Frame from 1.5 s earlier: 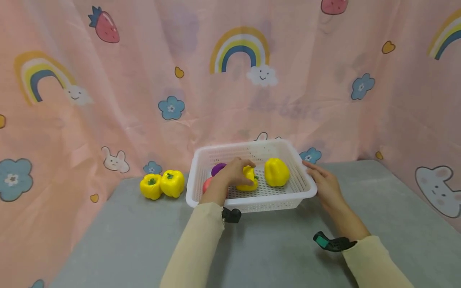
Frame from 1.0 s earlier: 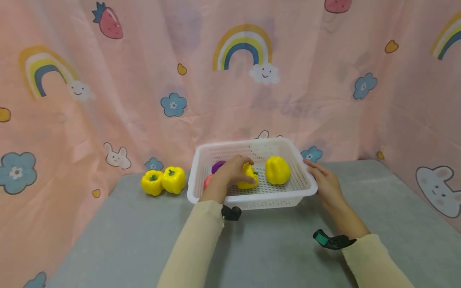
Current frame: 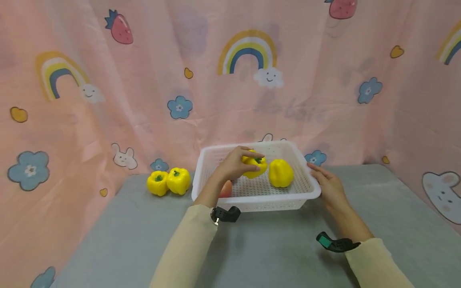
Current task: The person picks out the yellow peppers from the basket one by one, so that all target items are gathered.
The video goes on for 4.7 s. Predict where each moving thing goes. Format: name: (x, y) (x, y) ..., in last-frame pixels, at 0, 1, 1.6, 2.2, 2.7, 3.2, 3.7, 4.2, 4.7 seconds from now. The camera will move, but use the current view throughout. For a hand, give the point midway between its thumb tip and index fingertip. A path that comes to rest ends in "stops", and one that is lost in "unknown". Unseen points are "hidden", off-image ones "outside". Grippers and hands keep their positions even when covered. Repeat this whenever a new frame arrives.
yellow bell pepper: (254, 165) (215, 168) (180, 175) (177, 188) (177, 197) stops
left hand: (267, 162) (224, 167) (189, 172) (184, 184) (183, 193) (183, 196) (180, 197) (180, 186) (199, 171)

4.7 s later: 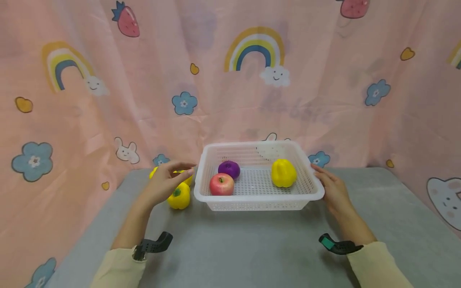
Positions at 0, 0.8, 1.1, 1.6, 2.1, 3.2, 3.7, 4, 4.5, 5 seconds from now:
yellow bell pepper: (284, 173) (284, 173) (284, 173) (284, 173) (281, 173) (269, 178) (270, 179) (272, 176) (276, 165) (246, 163)
left hand: (202, 168) (264, 162) (281, 163) (296, 168) (286, 167) (283, 174) (286, 172) (287, 169) (287, 159) (253, 159)

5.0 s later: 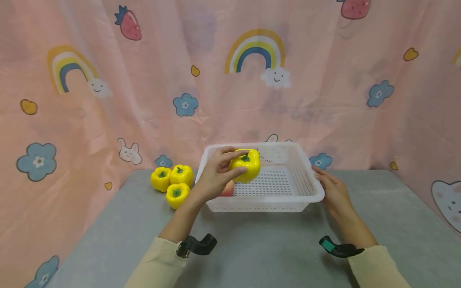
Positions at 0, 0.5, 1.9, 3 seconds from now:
yellow bell pepper: (245, 165) (204, 163) (144, 183) (152, 195)
left hand: (252, 161) (211, 160) (147, 176) (156, 189)

